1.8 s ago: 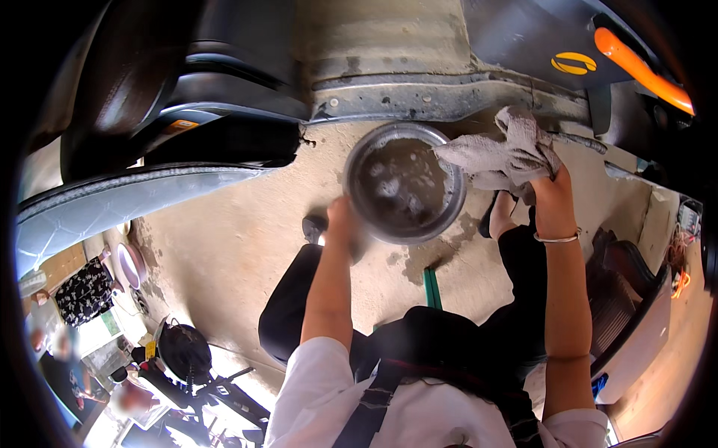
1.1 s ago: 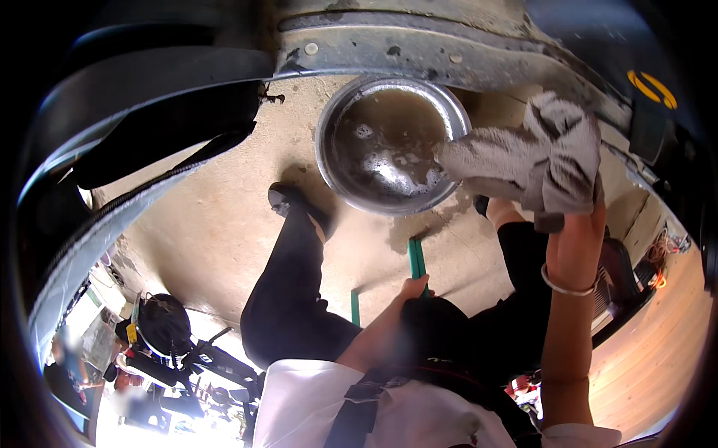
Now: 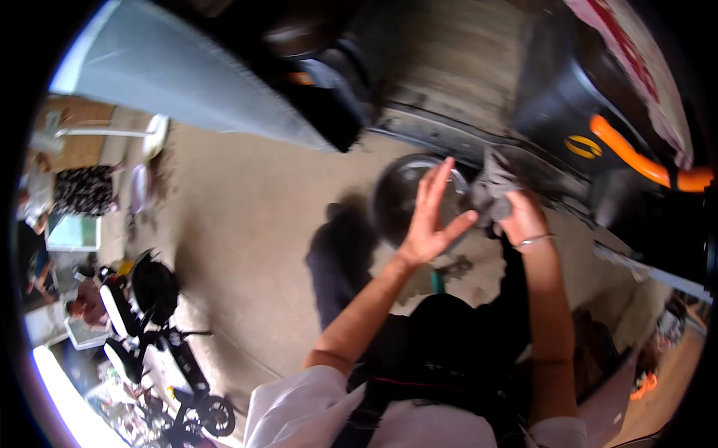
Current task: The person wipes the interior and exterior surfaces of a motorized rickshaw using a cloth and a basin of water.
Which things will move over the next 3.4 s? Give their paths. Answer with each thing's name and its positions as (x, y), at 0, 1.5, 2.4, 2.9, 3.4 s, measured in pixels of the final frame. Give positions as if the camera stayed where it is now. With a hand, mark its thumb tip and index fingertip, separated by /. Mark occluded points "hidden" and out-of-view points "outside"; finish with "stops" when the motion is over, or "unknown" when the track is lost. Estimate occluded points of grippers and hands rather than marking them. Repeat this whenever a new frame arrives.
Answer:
grey cleaning cloth: (494, 188) outside outside (544, 36) (534, 11)
left hand: (471, 217)/(452, 164) outside outside (555, 59)/(553, 55) (546, 8)/(544, 11)

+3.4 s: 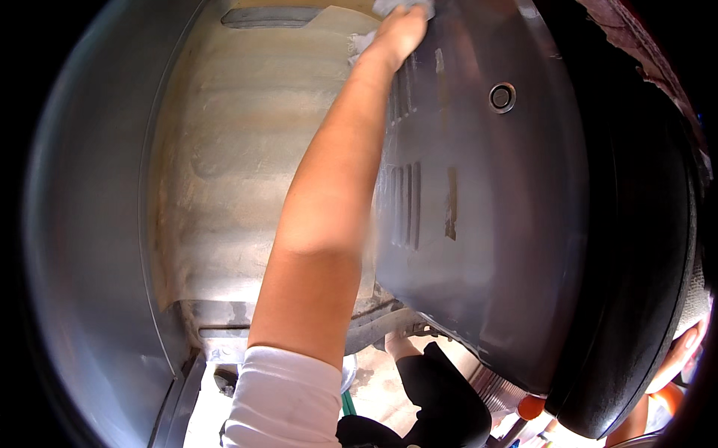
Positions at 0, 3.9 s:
grey cleaning cloth: (387, 17) (404, 340)
left hand: (417, 8)/(406, 9) (412, 356)/(398, 337)

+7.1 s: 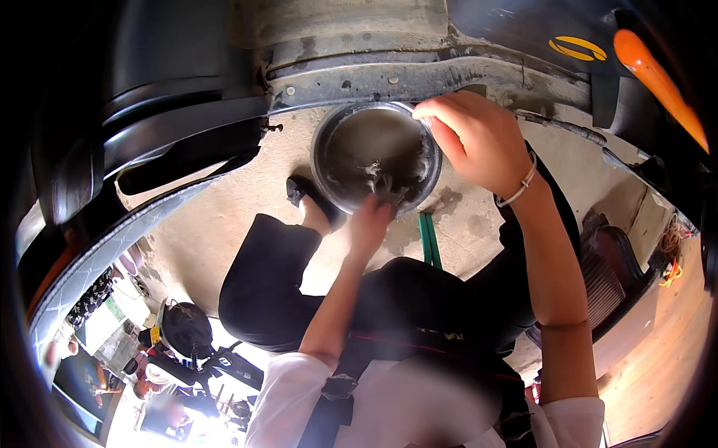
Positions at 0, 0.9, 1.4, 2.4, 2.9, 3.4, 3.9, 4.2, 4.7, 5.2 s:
grey cleaning cloth: (384, 190) (392, 193) (376, 186) (384, 199) (394, 192) (390, 174) (392, 192) (395, 191) (400, 236) (395, 226)
left hand: (385, 206)/(384, 201) (380, 223)/(379, 216) (355, 210)/(350, 203) (371, 218)/(375, 194) (379, 203)/(368, 182) (377, 192)/(369, 168) (382, 229)/(391, 193) (376, 203)/(393, 182) (397, 221)/(426, 227) (409, 238)/(401, 223)
right hand: (437, 117)/(428, 114) (403, 202)/(380, 170) (405, 184)/(405, 160) (399, 216)/(399, 165) (407, 207)/(411, 175) (411, 193)/(412, 157) (394, 199)/(390, 169) (411, 183)/(406, 163) (407, 212)/(402, 206) (399, 218)/(387, 193)

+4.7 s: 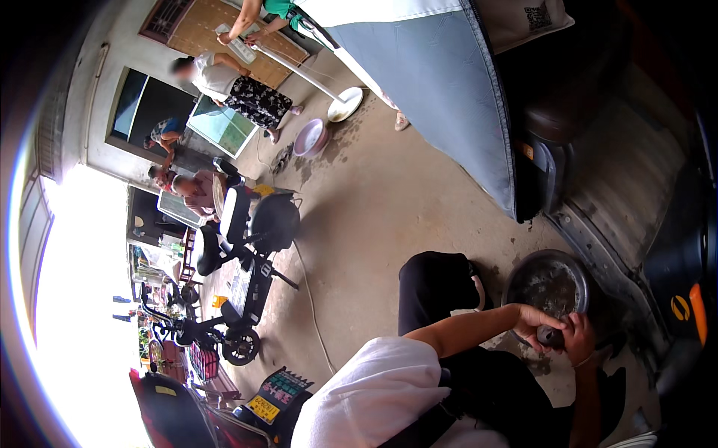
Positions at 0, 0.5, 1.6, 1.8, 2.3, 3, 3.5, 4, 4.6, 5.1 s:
grey cleaning cloth: (550, 335) (544, 332) (545, 334) (540, 308) (538, 312) (562, 305) (567, 294) (594, 277) (634, 239) (530, 74)
left hand: (566, 321)/(563, 344) (550, 342)/(546, 334) (539, 347)/(544, 326) (525, 321)/(522, 305) (525, 297)/(519, 301) (554, 312)/(560, 307) (556, 318)/(560, 306) (552, 271)/(558, 264) (523, 242)/(527, 236) (537, 230)/(541, 230)
right hand: (564, 327)/(567, 320) (547, 331)/(557, 313) (546, 351)/(551, 339) (558, 318)/(564, 312) (567, 323)/(568, 323) (566, 308)/(575, 287) (578, 292)/(579, 291) (635, 286)/(630, 284) (660, 251)/(652, 230) (539, 97)/(533, 87)

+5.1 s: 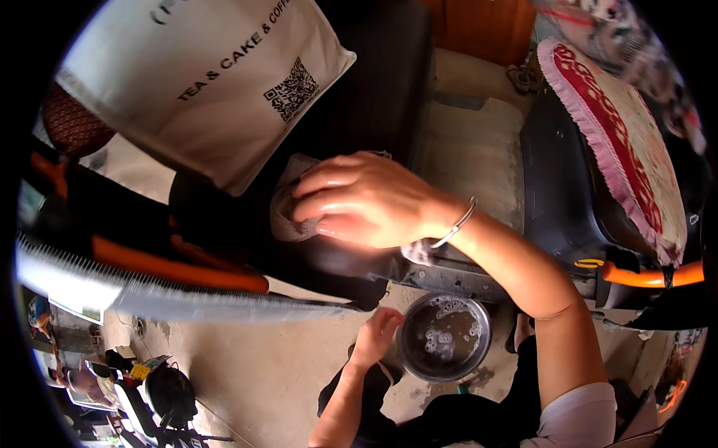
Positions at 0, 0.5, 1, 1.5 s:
grey cleaning cloth: (301, 202) (418, 37) (361, 215) (403, 154)
left hand: (398, 321)/(401, 317) (411, 330)/(409, 321) (425, 333)/(425, 324) (416, 338)/(415, 328)
right hand: (324, 231)/(312, 218) (419, 34)/(418, 30) (376, 238)/(371, 221) (406, 186)/(406, 174)

